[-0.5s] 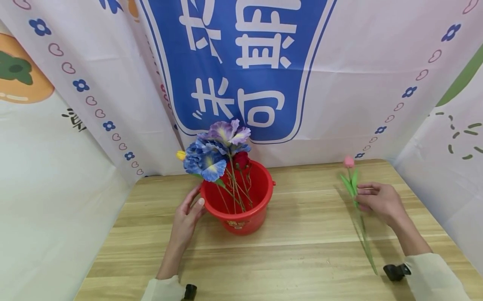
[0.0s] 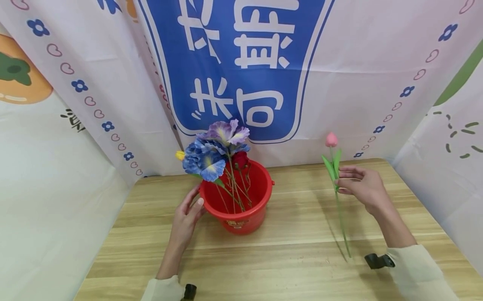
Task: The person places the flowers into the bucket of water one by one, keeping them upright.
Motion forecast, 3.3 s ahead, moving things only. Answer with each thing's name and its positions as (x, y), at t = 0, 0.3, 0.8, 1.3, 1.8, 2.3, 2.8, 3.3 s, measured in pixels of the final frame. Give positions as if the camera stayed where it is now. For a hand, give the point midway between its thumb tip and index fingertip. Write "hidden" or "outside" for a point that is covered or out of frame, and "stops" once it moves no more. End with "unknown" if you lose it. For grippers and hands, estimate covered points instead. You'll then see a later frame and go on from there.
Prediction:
pink tulip with green stem: (336, 185) (322, 171) (300, 146) (280, 132) (270, 127) (258, 147) (254, 159) (253, 166)
right hand: (330, 175) (317, 161) (296, 136) (277, 123) (268, 121) (254, 142) (249, 154) (251, 160)

